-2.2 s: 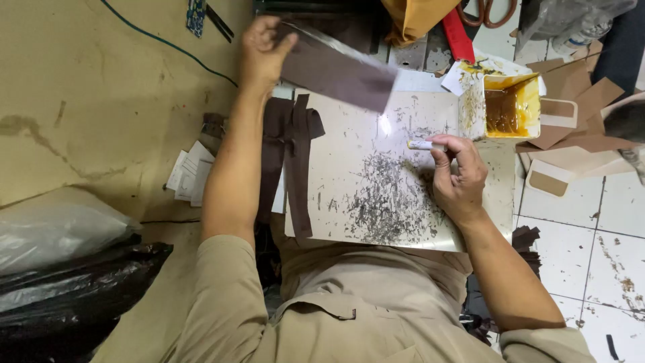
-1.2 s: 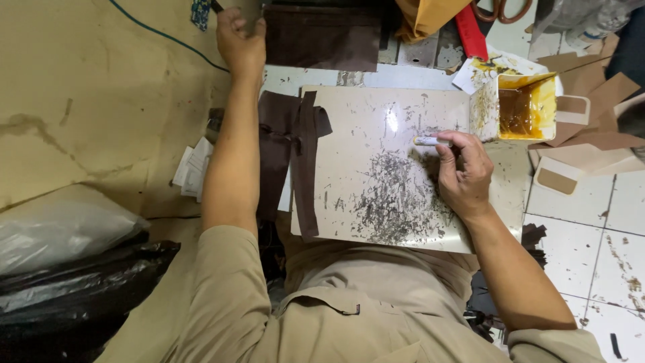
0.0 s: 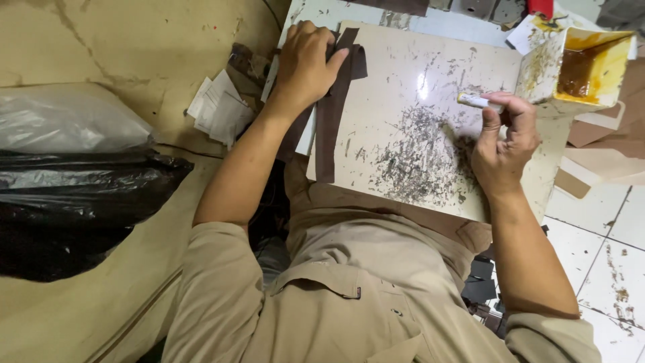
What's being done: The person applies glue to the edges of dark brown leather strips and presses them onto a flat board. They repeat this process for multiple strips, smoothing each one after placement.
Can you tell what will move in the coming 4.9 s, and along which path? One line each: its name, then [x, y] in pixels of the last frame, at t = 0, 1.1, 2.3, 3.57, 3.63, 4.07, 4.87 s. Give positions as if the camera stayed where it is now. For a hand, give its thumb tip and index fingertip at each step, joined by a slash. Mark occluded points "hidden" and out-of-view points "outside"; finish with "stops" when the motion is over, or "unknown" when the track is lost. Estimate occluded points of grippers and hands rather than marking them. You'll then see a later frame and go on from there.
white glue applicator stick: [479, 103] [513, 94] [577, 57] hidden hidden hidden [582, 88]
narrow dark brown leather strip: hidden [494, 94] [429, 118] stops
left hand: [344, 53]/[328, 47] [481, 76]/[473, 70] [422, 50]/[422, 25] [369, 60]/[347, 47] [369, 58]/[348, 45] [358, 49]/[351, 28] [417, 60]/[418, 39]
right hand: [490, 106]/[495, 99] [531, 99]/[534, 94] [593, 52]/[586, 49] unknown

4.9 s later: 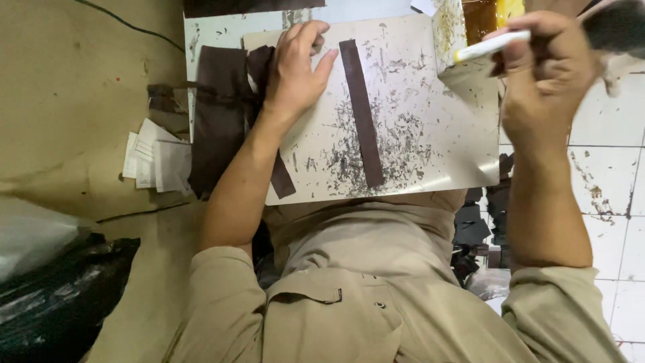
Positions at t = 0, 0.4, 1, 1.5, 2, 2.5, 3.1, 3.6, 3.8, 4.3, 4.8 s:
white glue applicator stick: [491, 45] [359, 28] [357, 40] [373, 82] [349, 35] [363, 98] [353, 35] [361, 80] [363, 107] [523, 8] [501, 17]
left hand: [333, 53]/[327, 31] [345, 59]/[342, 41] [346, 61]/[341, 42] [347, 64]/[340, 44] [347, 64]/[340, 43] [346, 63]/[340, 44] [348, 66]/[340, 43] [345, 64]/[341, 47] [345, 63]/[343, 47] [346, 61]/[341, 43] [347, 63]/[338, 40]
right hand: [510, 30]/[510, 25] [369, 12]/[361, 9] [363, 26]/[359, 28] [387, 69]/[371, 67] [354, 24]/[349, 19] [368, 91]/[361, 90] [362, 25]/[356, 20] [365, 74]/[361, 76] [365, 105]/[363, 102] [541, 2]/[535, 21] [515, 2]/[505, 11]

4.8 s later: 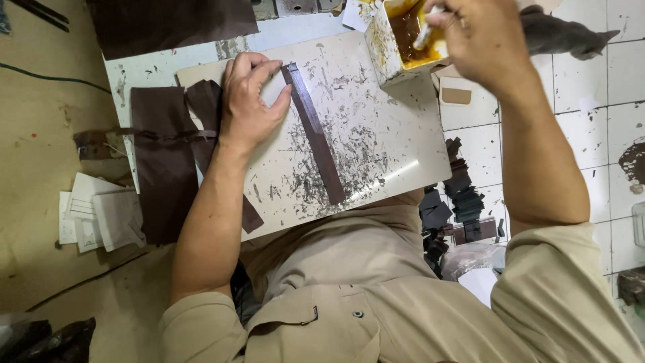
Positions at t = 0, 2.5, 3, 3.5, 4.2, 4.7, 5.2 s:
white glue applicator stick: [426, 31] [334, 185] [328, 170] [346, 201] [351, 192] [331, 189] [378, 111]
right hand: [435, 18]/[428, 27] [339, 186]/[333, 181] [331, 168]/[328, 162] [354, 196]/[344, 193] [367, 193]/[359, 186] [336, 192]/[331, 187] [394, 123]/[389, 118]

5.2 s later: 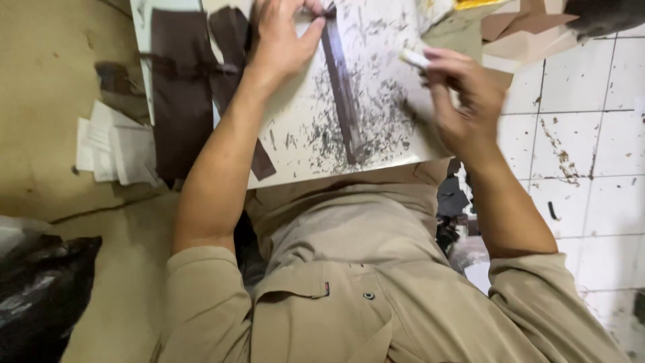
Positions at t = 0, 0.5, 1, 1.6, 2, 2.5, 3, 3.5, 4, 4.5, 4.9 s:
white glue applicator stick: [416, 58] outside outside stops
narrow dark brown leather strip: [341, 86] [281, 114] [379, 106] [365, 113] [356, 110] [361, 107] stops
wide dark brown leather panel: hidden hidden hidden [180, 101] [180, 101] [180, 114] [194, 113] [354, 190] [364, 164] [360, 139] [357, 141]
left hand: [320, 18]/[316, 18] [260, 106]/[263, 73] [423, 90]/[427, 94] [180, 157]/[172, 130] [177, 148]/[183, 139] [154, 116]/[147, 112] [186, 120]/[144, 64] [326, 195]/[329, 182] [305, 148]/[306, 147] [295, 127]/[295, 134] [290, 128]/[288, 138]
right hand: [431, 76]/[427, 69] [394, 42]/outside [473, 64]/[471, 61] [472, 81]/[466, 81] [375, 122]/[372, 122] [194, 110]/[157, 97] [188, 138]/[217, 150] [356, 200]/[346, 172] [434, 134]/[434, 137] [434, 102]/[443, 115] [428, 105]/[440, 117]

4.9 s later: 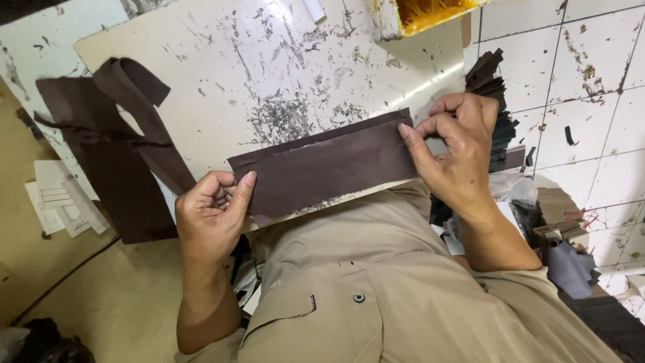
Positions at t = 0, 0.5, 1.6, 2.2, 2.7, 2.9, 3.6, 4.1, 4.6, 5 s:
narrow dark brown leather strip: [319, 137] [319, 137] [319, 137] [319, 137] [319, 137] [319, 137] [319, 137] [320, 142] [302, 120] [293, 180]
wide dark brown leather panel: [326, 171] [325, 174] [324, 172] [327, 174] [326, 170] [329, 169] [333, 162] [333, 167] [315, 152] [293, 205]
left hand: [244, 176]/[245, 186] [247, 179]/[245, 187] [243, 180]/[237, 195] [226, 190]/[213, 194] [278, 203]/[263, 173] [288, 190]/[262, 166] [338, 183]/[306, 145] [243, 194]/[199, 181] [282, 162]/[270, 137] [260, 228]/[255, 215]
right hand: [403, 125]/[418, 139] [402, 124]/[420, 138] [310, 185]/[301, 161] [309, 192]/[299, 165] [333, 197]/[333, 146] [396, 174]/[411, 119] [401, 166]/[409, 115] [419, 169]/[416, 134] [353, 156]/[352, 144] [301, 212]/[296, 197]

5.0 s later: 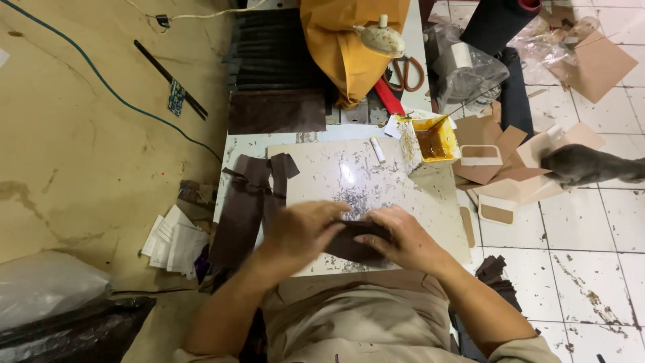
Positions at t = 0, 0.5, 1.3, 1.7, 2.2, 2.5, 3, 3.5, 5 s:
white glue applicator stick: [377, 150] [377, 150] [453, 126] [443, 131] [444, 138] [439, 151] [349, 136] [344, 140] [346, 149]
narrow dark brown leather strip: [358, 223] [354, 209] [354, 205] [352, 206] [354, 207] [355, 205] stops
wide dark brown leather panel: [353, 241] [331, 213] [333, 203] stops
left hand: [341, 228]/[344, 215] [349, 174]/[348, 159] [339, 157]/[341, 148] [338, 160]/[336, 147] [337, 160]/[336, 149] [335, 158]/[335, 150] stops
right hand: [360, 239]/[360, 227] [387, 191]/[385, 184] [454, 130]/[457, 122] [442, 133]/[444, 123] [446, 135]/[447, 134] [442, 146]/[443, 141] [354, 134]/[352, 131] [346, 137]/[350, 137] [348, 146]/[353, 144]

